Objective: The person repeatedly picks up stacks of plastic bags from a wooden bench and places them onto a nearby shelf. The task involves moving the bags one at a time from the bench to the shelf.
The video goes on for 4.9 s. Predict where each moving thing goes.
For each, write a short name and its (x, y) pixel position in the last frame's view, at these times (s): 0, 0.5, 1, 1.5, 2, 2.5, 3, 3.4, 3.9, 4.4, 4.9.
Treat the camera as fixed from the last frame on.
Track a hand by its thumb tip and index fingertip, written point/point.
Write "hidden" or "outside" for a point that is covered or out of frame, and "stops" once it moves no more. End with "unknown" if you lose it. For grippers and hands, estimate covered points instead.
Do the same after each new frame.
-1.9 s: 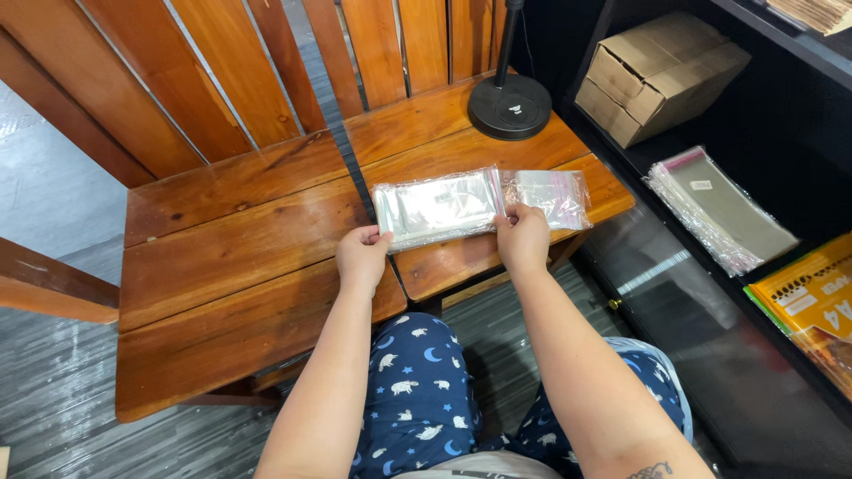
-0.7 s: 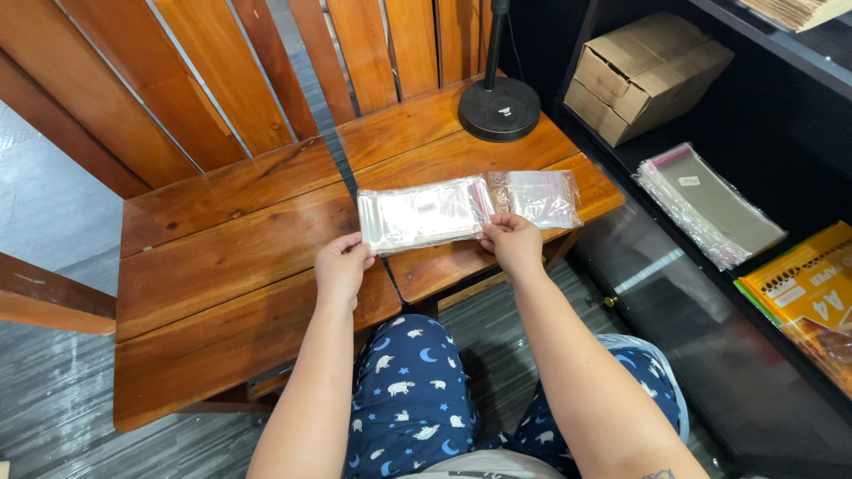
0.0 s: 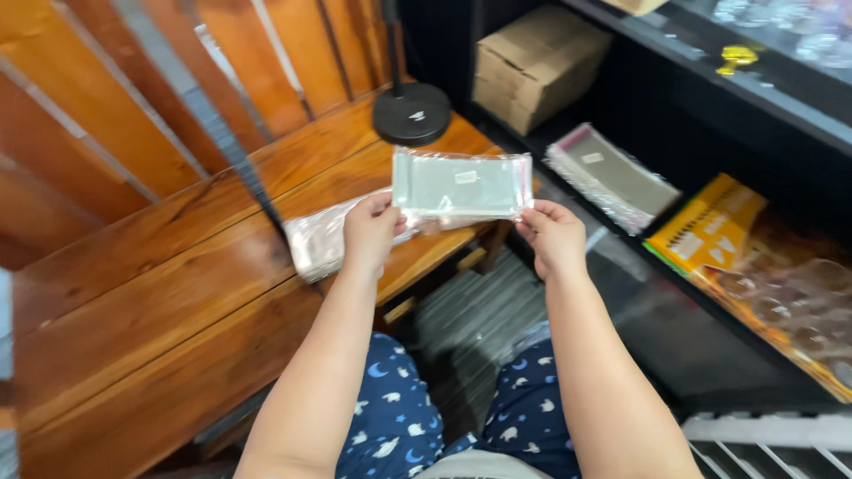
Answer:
clear bag pack with pink strip and label: (462, 185) (600, 171) (627, 164) (618, 169) stops
thin clear bag pack with pink strip: (326, 239) (326, 239) (326, 239) (326, 239) (326, 239) (326, 239) (326, 239) (326, 239) (326, 239) (363, 229) (363, 228)
left hand: (396, 210)/(390, 195) (532, 164)/(530, 156) (564, 144)/(562, 138) (561, 147)/(561, 140) (556, 151)/(555, 146) (558, 149)/(556, 145) (551, 146)/(540, 140) (459, 180)/(455, 177) (309, 262)/(297, 257) (312, 264)/(303, 262) (316, 259)/(304, 264)
right hand: (525, 210)/(529, 204) (650, 218)/(658, 217) (662, 212)/(669, 213) (653, 211)/(663, 211) (649, 217)/(664, 213) (648, 217)/(662, 213) (656, 204)/(670, 203) (582, 188)/(588, 185) (435, 222)/(445, 209) (416, 232)/(430, 219) (420, 233)/(431, 222)

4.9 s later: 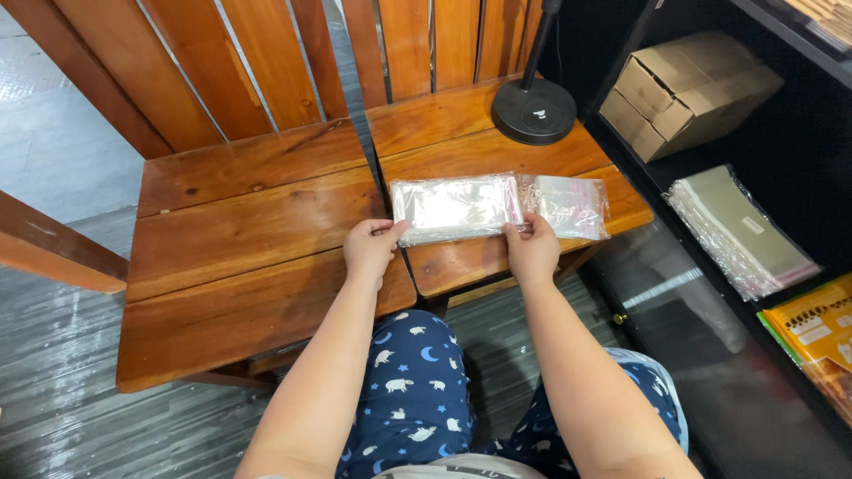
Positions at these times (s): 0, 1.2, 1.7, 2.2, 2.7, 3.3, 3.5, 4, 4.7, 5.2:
thin clear bag pack with pink strip: (455, 208) (454, 208) (458, 206) (491, 202) (630, 194) (759, 216) (767, 218) (765, 225) stops
left hand: (408, 223)/(392, 225) (404, 229)/(393, 226) (404, 226)/(394, 222) (435, 216)/(426, 200) (560, 196)/(555, 169) (688, 182)/(691, 162) (704, 178)/(705, 162) (710, 182)/(711, 171) (689, 188)/(697, 185) (692, 190)/(704, 186)
right hand: (507, 228)/(521, 220) (517, 226)/(524, 216) (521, 222)/(524, 215) (553, 219)/(557, 212) (692, 235)/(698, 229) (798, 278)/(810, 277) (789, 281)/(802, 281) (770, 285)/(789, 288) (768, 286)/(784, 283) (765, 286)/(781, 285)

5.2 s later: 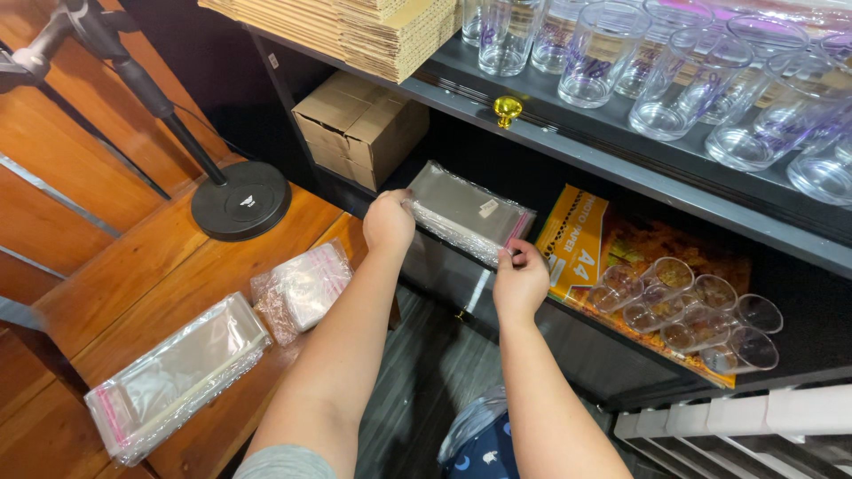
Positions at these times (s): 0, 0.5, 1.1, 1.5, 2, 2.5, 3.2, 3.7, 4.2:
left hand: (405, 205)/(413, 195) (354, 253)/(352, 243) (73, 460)/(68, 454) (113, 437)/(101, 438) (116, 435)/(109, 438) (114, 439)/(107, 437) (119, 439)/(113, 437) (120, 442)/(112, 438) (114, 427)/(102, 425)
right hand: (501, 255)/(510, 246) (492, 249)/(499, 241) (301, 314)/(300, 306) (270, 329)/(278, 312) (270, 335)/(281, 322) (265, 340)/(274, 328) (266, 339)/(272, 327) stops

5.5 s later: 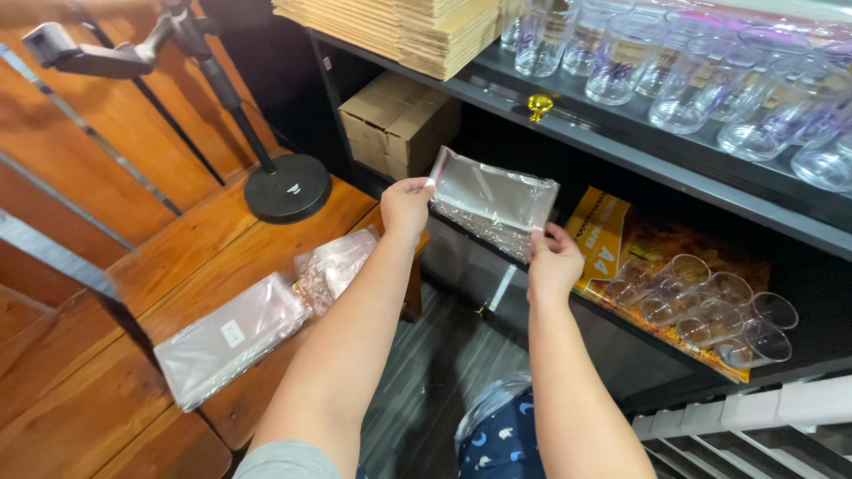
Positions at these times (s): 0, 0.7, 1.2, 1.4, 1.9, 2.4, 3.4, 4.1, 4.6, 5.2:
clear bag pack with pink strip: (491, 194) (497, 203) (497, 206) (497, 206) (497, 204) (506, 202) stops
left hand: (432, 188)/(428, 182) (446, 183)/(442, 179) (440, 190)/(438, 183) (439, 190)/(437, 184) (433, 192)/(429, 183) (265, 303)/(260, 295) (176, 395)/(170, 395) (174, 404)/(166, 396) (180, 403)/(169, 395) (180, 393)/(167, 385)
right hand: (536, 231)/(546, 225) (528, 241)/(544, 236) (525, 246)/(536, 234) (526, 246)/(536, 234) (526, 239)/(548, 227) (429, 246)/(431, 237) (309, 313)/(313, 303) stops

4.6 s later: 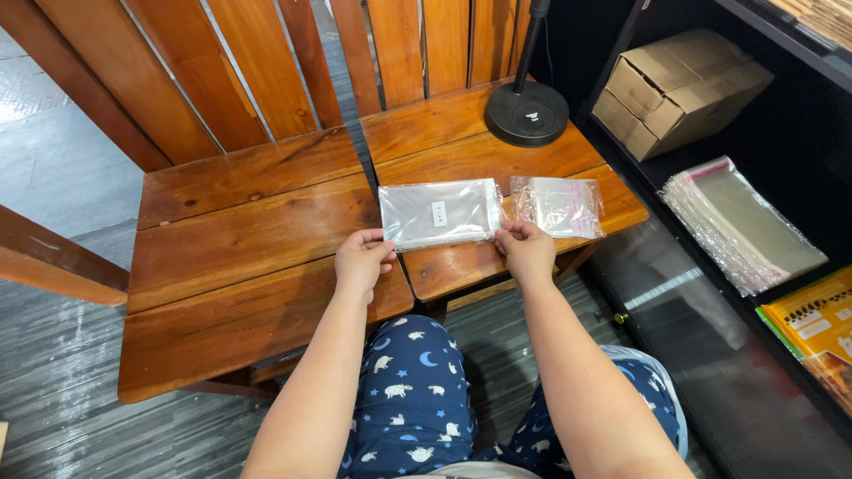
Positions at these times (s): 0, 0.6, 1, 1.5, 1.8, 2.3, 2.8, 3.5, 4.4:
clear bag pack with white label: (439, 213) (447, 209) (541, 181) (708, 187) (749, 200) (763, 210) (758, 213) (763, 214) (754, 221)
left hand: (391, 243)/(383, 234) (395, 236)/(387, 225) (477, 200)/(470, 185) (636, 176)/(635, 161) (687, 170)/(690, 154) (700, 173)/(704, 165) (693, 178)/(694, 172) (697, 177)/(695, 172) (408, 227)/(405, 221)
right hand: (497, 231)/(502, 225) (507, 228)/(512, 224) (603, 223)/(609, 217) (762, 249)/(773, 240) (788, 265)/(799, 255) (781, 268)/(795, 260) (764, 268)/(773, 265) (775, 269)/(790, 267) (606, 226)/(610, 221)

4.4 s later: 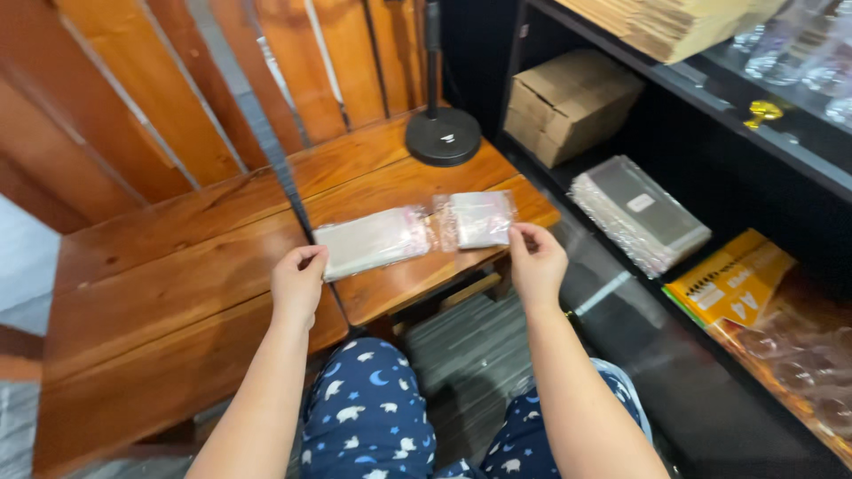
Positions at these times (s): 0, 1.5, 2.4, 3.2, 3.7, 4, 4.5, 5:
small clear bag pack: (371, 242) (368, 242) (369, 250) (369, 252) (397, 228) (482, 201) (620, 194) (655, 198)
left hand: (327, 254)/(325, 249) (327, 266)/(319, 264) (331, 273)/(322, 275) (328, 273)/(321, 271) (356, 249)/(346, 246) (434, 215)/(424, 212) (564, 192)/(558, 185) (604, 181)/(601, 178)
right hand: (510, 230)/(513, 226) (422, 252)/(437, 230) (416, 256)/(438, 239) (410, 267)/(424, 259) (439, 252)/(450, 240) (522, 231)/(536, 220) (649, 235)/(697, 229) (663, 240)/(678, 235)

